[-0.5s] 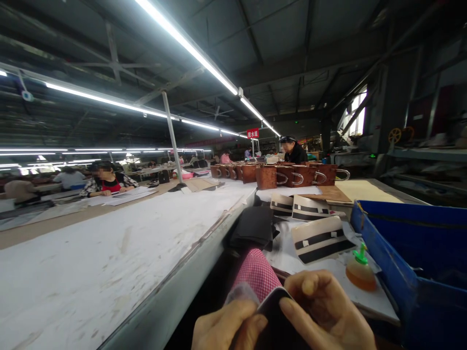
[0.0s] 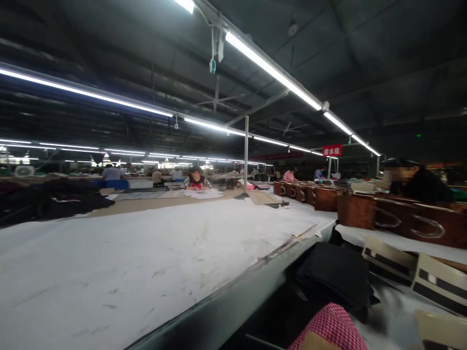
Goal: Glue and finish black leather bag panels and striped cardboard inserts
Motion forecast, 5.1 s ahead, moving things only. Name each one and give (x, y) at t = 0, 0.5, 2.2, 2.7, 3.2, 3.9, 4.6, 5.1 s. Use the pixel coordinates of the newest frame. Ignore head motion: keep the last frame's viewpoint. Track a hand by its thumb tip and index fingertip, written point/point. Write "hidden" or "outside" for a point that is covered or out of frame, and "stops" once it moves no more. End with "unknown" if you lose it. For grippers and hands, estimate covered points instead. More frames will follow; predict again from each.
black leather bag panel with gold clasp and wrapped handle: outside outside (306, 318) (307, 319) (315, 320) (317, 329) outside outside

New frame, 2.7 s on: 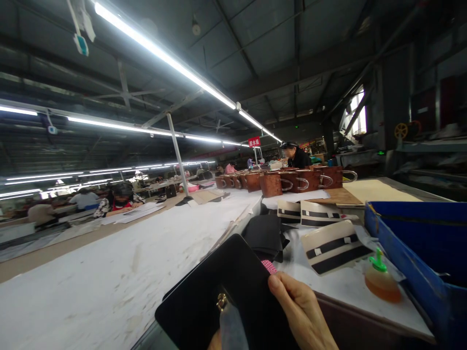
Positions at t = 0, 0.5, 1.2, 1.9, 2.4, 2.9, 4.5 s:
black leather bag panel with gold clasp and wrapped handle: (217, 299) (235, 290) (232, 299) (243, 324) (248, 334) (248, 341) (253, 312)
right hand: (265, 276)/(271, 304) (257, 262)/(261, 275) (255, 260)/(260, 277) (250, 284)/(260, 296) (247, 301)/(254, 304) (239, 300)/(247, 299) unknown

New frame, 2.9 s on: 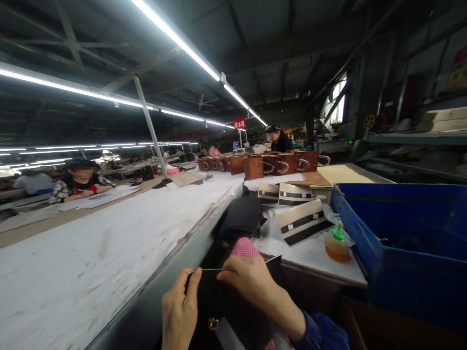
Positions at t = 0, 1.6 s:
black leather bag panel with gold clasp and wrapped handle: (223, 309) (228, 285)

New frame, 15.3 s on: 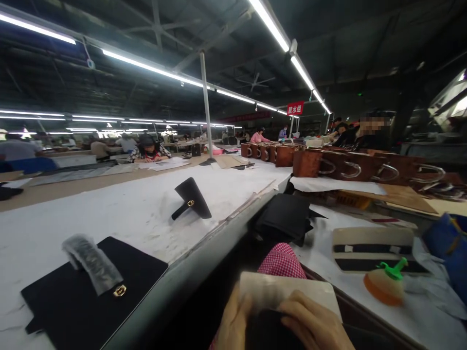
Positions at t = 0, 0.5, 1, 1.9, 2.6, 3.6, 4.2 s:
black leather panel with beige cardboard backing: (281, 313) (287, 328) (292, 334) (292, 340) (293, 343) (295, 347) (292, 348)
right hand: (285, 312)/(278, 312) (284, 306)/(271, 299) (291, 311)/(273, 300) (298, 315)/(276, 304) (298, 308)/(300, 304) (299, 301)/(292, 297) (302, 305)/(294, 310)

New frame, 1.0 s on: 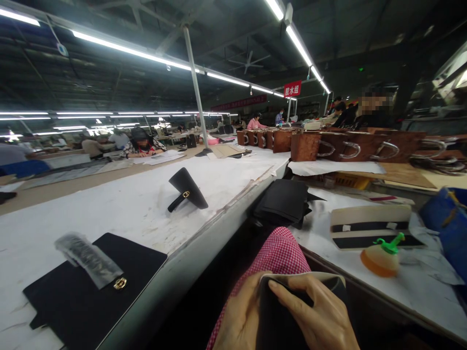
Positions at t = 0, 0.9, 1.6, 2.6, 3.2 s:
black leather panel with beige cardboard backing: (290, 313) (291, 318) (292, 321) (294, 324) (291, 325)
left hand: (264, 286)/(269, 275) (258, 297)/(268, 281) (263, 284)/(266, 281) (260, 290)/(265, 294) (256, 283)/(259, 288)
right hand: (289, 292)/(271, 283) (296, 295)/(274, 286) (296, 289)/(298, 284) (298, 281)/(291, 277) (300, 284)/(293, 289)

